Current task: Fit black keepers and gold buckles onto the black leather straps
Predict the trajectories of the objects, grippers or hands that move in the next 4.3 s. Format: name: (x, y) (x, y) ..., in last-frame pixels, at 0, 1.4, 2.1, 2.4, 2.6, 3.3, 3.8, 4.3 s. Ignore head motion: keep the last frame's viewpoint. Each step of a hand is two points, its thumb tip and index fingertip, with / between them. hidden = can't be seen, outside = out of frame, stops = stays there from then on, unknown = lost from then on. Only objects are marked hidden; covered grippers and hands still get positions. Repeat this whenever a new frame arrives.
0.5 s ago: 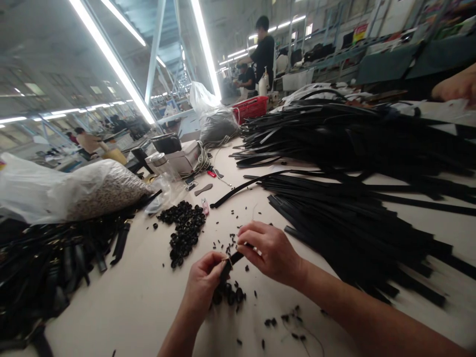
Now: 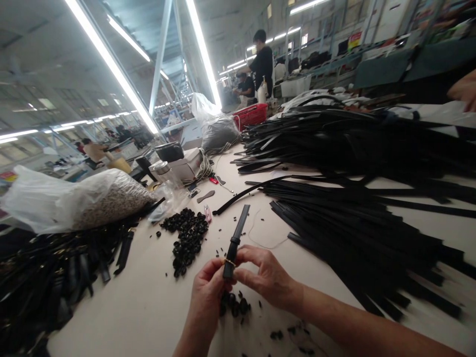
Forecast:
black leather strap with gold buckle: (235, 242) (238, 210) (223, 223) (222, 225) (222, 232) (219, 246) stops
black keeper loop: hidden hidden hidden (241, 307) (231, 278) (229, 262) (234, 265) (234, 261)
left hand: (229, 266)/(229, 265) (218, 261)/(217, 264) (240, 309)/(242, 309) (242, 311)/(238, 312) (239, 283)/(228, 290) (227, 263)/(224, 263) (234, 271)/(232, 267) (231, 268)/(231, 266)
right hand: (230, 273)/(230, 270) (247, 236)/(244, 243) (242, 247)/(244, 256) (241, 250)/(242, 258) (240, 254)/(242, 263) (233, 265)/(233, 274) (240, 275)/(237, 281) (234, 268)/(235, 274)

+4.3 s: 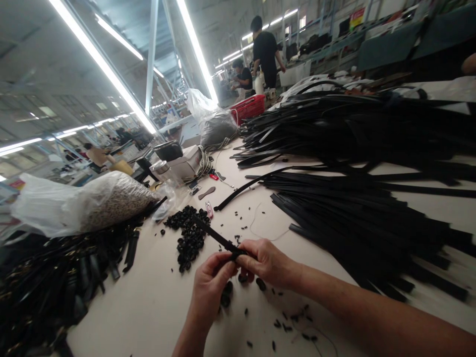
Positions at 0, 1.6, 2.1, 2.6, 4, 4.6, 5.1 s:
black leather strap with gold buckle: (222, 241) (212, 255) (211, 253) (118, 245) hidden hidden hidden
black leather strap: hidden hidden hidden hidden (301, 225) (250, 265) (238, 268)
left hand: (233, 261)/(233, 259) (234, 255)/(236, 253) (216, 245)/(220, 256) (115, 246)/(119, 245) (204, 261)/(204, 250) (223, 271)/(215, 246) (214, 264)/(211, 246)

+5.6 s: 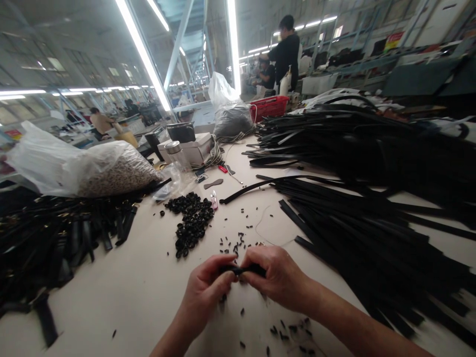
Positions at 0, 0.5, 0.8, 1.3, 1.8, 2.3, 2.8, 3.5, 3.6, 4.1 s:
black leather strap: (249, 270) (253, 254) (246, 265) (246, 267) (244, 277) (249, 271) (249, 269) (261, 244) (262, 243) (265, 243)
left hand: (232, 271)/(234, 256) (221, 282)/(227, 298) (215, 257)/(221, 284) (220, 270)/(222, 268) (222, 266)/(223, 259) (230, 272)/(227, 278) (233, 270)/(231, 282) (231, 271)/(231, 267) (239, 280)/(242, 272) (239, 272)/(242, 268)
right hand: (243, 275)/(245, 277) (251, 258)/(253, 258) (247, 272)/(245, 268) (245, 272)/(244, 269) (246, 269)/(254, 283) (244, 281)/(239, 267) (237, 277)/(236, 268) (253, 245)/(257, 249) stops

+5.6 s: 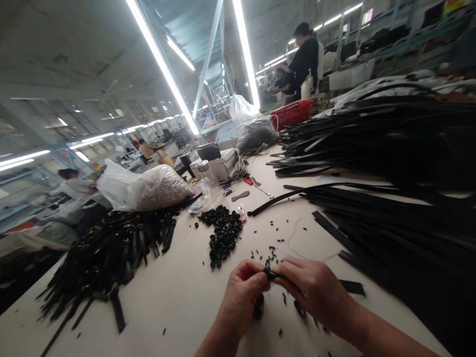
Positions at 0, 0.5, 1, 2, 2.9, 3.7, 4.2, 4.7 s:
black leather strap: (286, 278) (286, 277) (290, 290) (300, 247) (316, 226) (299, 239) (287, 269) (288, 269)
gold buckle: (296, 263) (296, 263) (296, 263) (296, 263) (296, 263) (276, 258) (261, 261) (274, 264)
black keeper loop: (269, 273) (268, 272) (282, 288) hidden hidden hidden hidden hidden
left hand: (266, 273)/(261, 272) (270, 280)/(260, 273) (281, 293)/(273, 282) (234, 259)/(232, 260) (283, 263)/(284, 258) (278, 256)/(280, 251) (263, 256)/(261, 252) (275, 267)/(271, 260)
right hand: (276, 275)/(281, 282) (275, 275)/(279, 282) (281, 298)/(260, 259) (292, 247)/(295, 252) (308, 223)/(308, 230) (296, 242)/(295, 248) (281, 273)/(276, 277) (284, 273)/(279, 279)

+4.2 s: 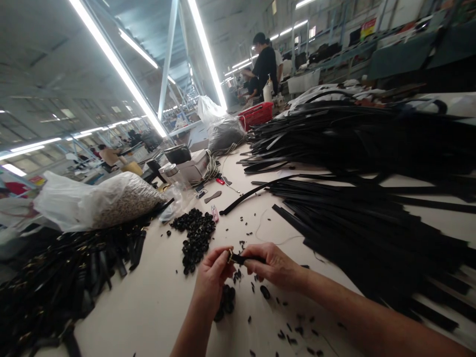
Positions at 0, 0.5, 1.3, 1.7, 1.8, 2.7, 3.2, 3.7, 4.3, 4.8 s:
black leather strap: (251, 260) (253, 260) (255, 261) (255, 260) (254, 259) (255, 263) (254, 257) (255, 264) (260, 263) (241, 246)
gold buckle: (230, 257) (242, 257) (242, 256) (239, 257) (234, 256) (247, 264) (242, 254) (243, 261) (244, 268) (242, 259)
left hand: (229, 252)/(229, 249) (241, 260)/(238, 254) (240, 260)/(236, 259) (236, 256)/(234, 260) (233, 255)/(230, 258) (245, 266)/(240, 265) (238, 259)/(236, 256) (245, 267)/(243, 253) (247, 271)/(244, 275) (239, 260)/(239, 262)
right hand: (247, 264)/(243, 269) (249, 264)/(245, 270) (243, 260)/(250, 272) (245, 261)/(248, 268) (248, 261)/(247, 266) (257, 267)/(253, 274) (246, 259)/(248, 268) (249, 266)/(254, 272) (252, 262)/(257, 264) (239, 274)/(240, 267)

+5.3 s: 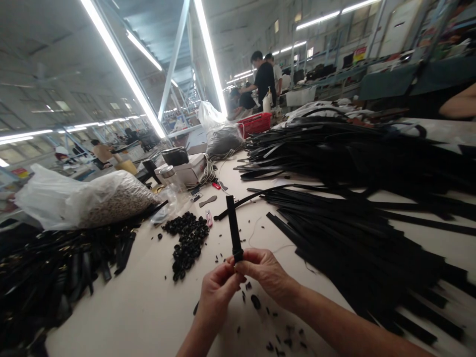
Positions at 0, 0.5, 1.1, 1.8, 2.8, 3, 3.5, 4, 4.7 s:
black leather strap: (234, 230) (210, 258) (214, 242) (226, 233) (221, 243) (216, 246) (224, 250) (218, 247) (205, 270)
black keeper loop: hidden hidden hidden (235, 274) (229, 261) (231, 262) (236, 267) (234, 263) (233, 273)
left hand: (242, 271)/(242, 272) (234, 275)/(233, 267) (234, 278)/(234, 266) (240, 275)/(237, 272) (225, 263)/(225, 264) (226, 266)/(223, 263) (234, 272)/(234, 266) (232, 268)/(229, 269) (223, 268)/(228, 266)
right hand: (234, 265)/(231, 266) (234, 284)/(230, 285) (238, 265)/(241, 271) (240, 254)/(243, 262) (234, 263)/(237, 274) (234, 266)/(236, 276) (239, 274)/(238, 280) (236, 269)/(238, 276) (237, 279)/(239, 284)

